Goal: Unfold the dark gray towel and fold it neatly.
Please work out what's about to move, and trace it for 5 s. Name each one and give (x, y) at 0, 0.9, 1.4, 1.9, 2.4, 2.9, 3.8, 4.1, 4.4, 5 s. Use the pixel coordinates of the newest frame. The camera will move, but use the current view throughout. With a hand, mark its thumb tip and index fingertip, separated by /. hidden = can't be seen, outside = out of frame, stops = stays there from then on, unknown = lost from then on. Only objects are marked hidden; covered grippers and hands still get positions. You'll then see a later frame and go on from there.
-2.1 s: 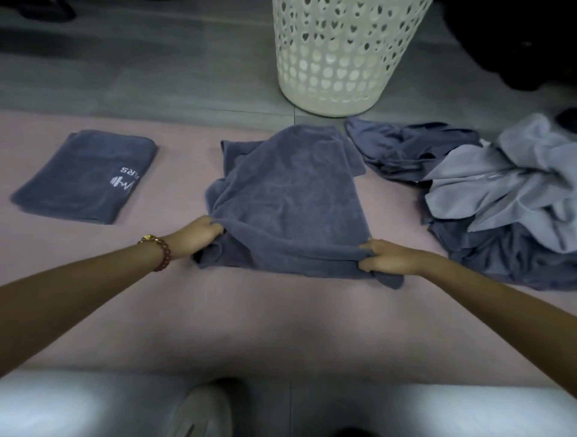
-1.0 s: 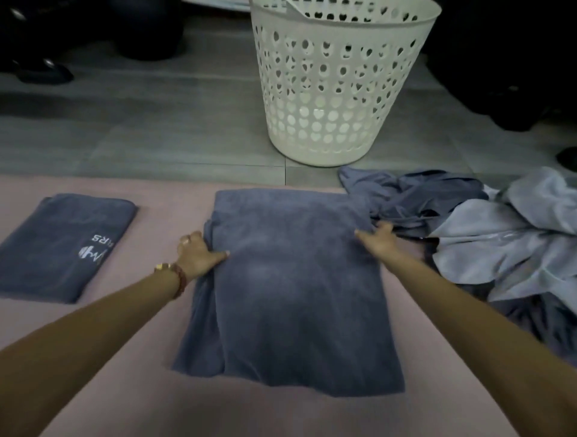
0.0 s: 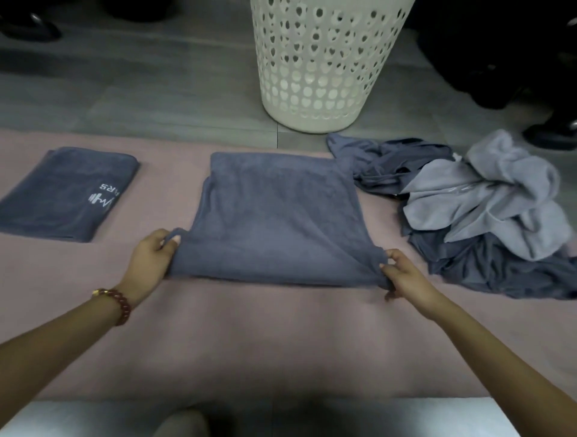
dark gray towel: (279, 225) (285, 56) (274, 219) (273, 261) (272, 262) (277, 249) (272, 251) (272, 249) (271, 248) (277, 231)
left hand: (176, 236)/(179, 240) outside (185, 264)/(186, 265) (189, 241)/(187, 239) (208, 199)/(209, 189) (176, 167)/(177, 174) (203, 177)/(202, 179) (226, 186)/(219, 184) (215, 181)/(211, 180) (173, 122)/(170, 118)
right hand: (377, 263)/(377, 259) (430, 63)/(419, 47) (366, 280)/(349, 269) (352, 286)/(358, 288) (341, 207)/(344, 199) (393, 186)/(389, 189) (341, 191)/(340, 190) (329, 199)/(331, 190) (329, 197)/(330, 190) (381, 151)/(381, 145)

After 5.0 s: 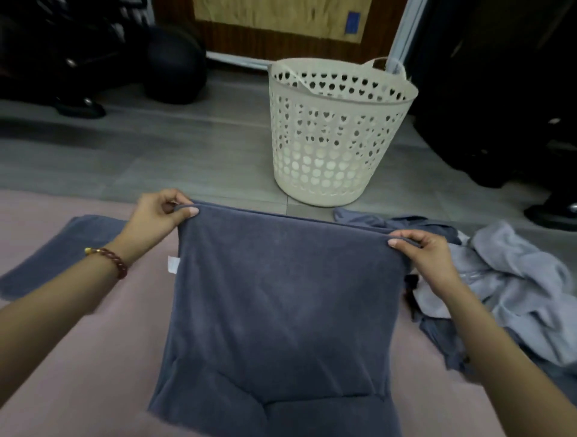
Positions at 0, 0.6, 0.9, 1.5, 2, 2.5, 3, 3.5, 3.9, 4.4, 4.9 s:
dark gray towel: (284, 320) (325, 59) (326, 68) (314, 188) (311, 125) (289, 271) (272, 291) (274, 296) (275, 308) (274, 313) (272, 315)
left hand: (193, 208)/(191, 206) outside outside outside outside (149, 119)/(151, 113) (205, 206)/(207, 205) (237, 224)/(234, 212) (245, 248)/(241, 225) (196, 306)/(194, 285) (177, 361)/(167, 367)
right hand: (389, 240)/(388, 236) outside outside (527, 36)/(522, 29) (529, 46)/(541, 34) (399, 156)/(395, 156) (339, 214)/(336, 215) (317, 232)/(317, 227) (307, 248)/(317, 231) (332, 354)/(337, 322) (366, 375)/(376, 365)

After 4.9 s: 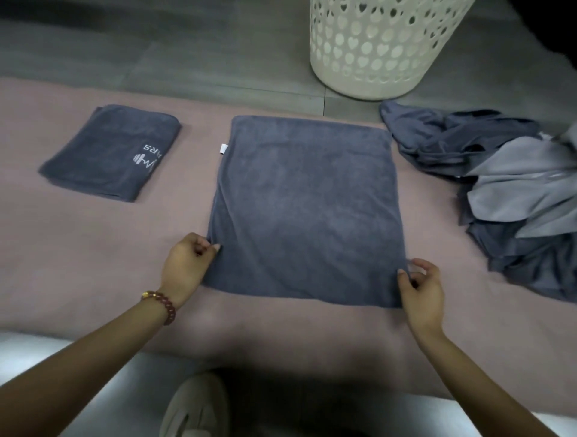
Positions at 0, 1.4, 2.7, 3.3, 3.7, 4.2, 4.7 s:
dark gray towel: (308, 209) (304, 209) (307, 210) (306, 220) (301, 252) (302, 221) (302, 216)
left hand: (217, 245)/(208, 249) (243, 270)/(247, 242) (178, 281)/(205, 249) (183, 278)/(193, 275) unknown
right hand: (402, 270)/(414, 262) (347, 296)/(342, 266) (395, 296)/(388, 267) (416, 304)/(396, 296) (426, 316)/(419, 314) (390, 188)/(387, 199) (398, 181)/(394, 189)

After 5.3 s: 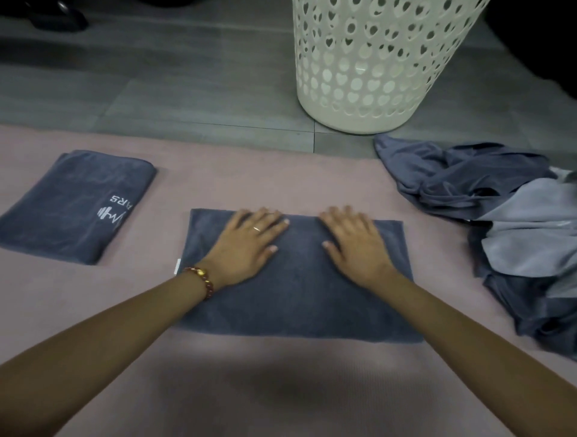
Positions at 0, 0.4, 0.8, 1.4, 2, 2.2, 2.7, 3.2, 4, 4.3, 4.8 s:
dark gray towel: (298, 275) (294, 275) (295, 276) (294, 282) (291, 282) (290, 282) (289, 283) (290, 285) (283, 330) (284, 325) (285, 324)
left hand: (267, 240)/(272, 217) (216, 241)/(200, 214) (206, 306)/(211, 275) (184, 310)/(176, 314) (178, 311)/(173, 316) (175, 312)/(173, 312) (174, 309)/(172, 311) (171, 295)/(165, 302) (316, 300)/(341, 260) (339, 326)/(353, 327) (341, 348)/(345, 356)
right hand: (334, 238)/(335, 215) (366, 248)/(382, 224) (375, 326)/(376, 292) (409, 316)/(415, 308) (400, 325)/(413, 306) (402, 322)/(406, 319) (398, 321)/(406, 320) (412, 308)/(430, 336) (369, 317)/(368, 297) (408, 319)/(400, 310) (380, 288)/(394, 286)

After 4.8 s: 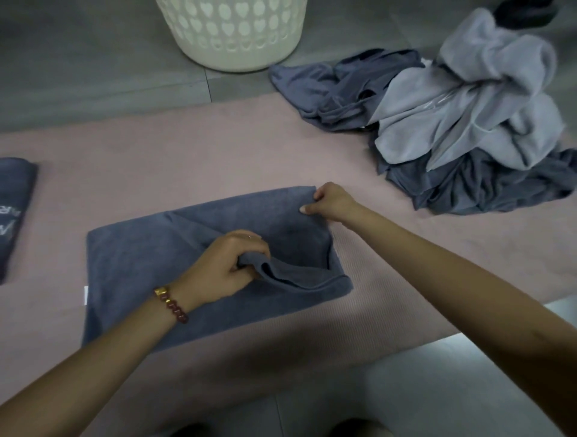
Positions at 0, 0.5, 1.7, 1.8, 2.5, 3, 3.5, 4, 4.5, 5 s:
left hand: (261, 264)/(268, 270) (256, 244)/(258, 255) (262, 238)/(271, 240) (265, 233)/(274, 231) (282, 210)/(285, 216) (284, 203)/(286, 207) (275, 211)/(277, 219) (284, 206)/(283, 206) (285, 181)/(282, 180) (176, 237)/(166, 209)
right hand: (300, 210)/(312, 204) (306, 214)/(321, 206) (340, 267)/(340, 266) (337, 264)/(340, 265) (305, 198)/(317, 188) (316, 219)/(319, 215) (308, 211)/(315, 198) (336, 185)/(337, 174) (306, 186)/(315, 193) (264, 203)/(262, 181)

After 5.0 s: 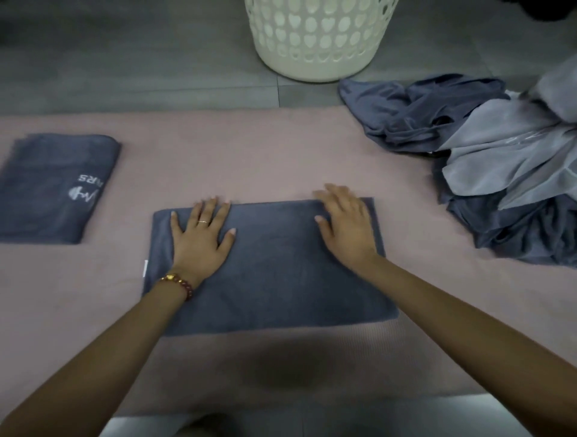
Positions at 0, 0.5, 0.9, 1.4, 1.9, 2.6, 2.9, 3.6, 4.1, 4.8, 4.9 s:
dark gray towel: (270, 266) (268, 265) (262, 265) (262, 267) (244, 267) (204, 264) (203, 268) (201, 270) (202, 267) (162, 258) (104, 216)
left hand: (232, 231)/(226, 203) (245, 253)/(244, 224) (245, 306)/(240, 264) (224, 289)/(207, 253) (181, 292)/(185, 269) (160, 271)/(160, 249) (156, 278)/(142, 258) (174, 305)/(148, 263) (170, 307)/(153, 254) (116, 284)/(110, 238) (51, 243)/(37, 193)
right hand: (322, 213)/(322, 191) (298, 243)/(298, 219) (357, 290)/(367, 259) (361, 287)/(380, 264) (311, 246)/(325, 212) (223, 300)/(235, 242) (217, 308)/(219, 267) (238, 280)/(228, 250) (247, 268)/(228, 234) (213, 256)/(193, 203) (167, 221)/(144, 159)

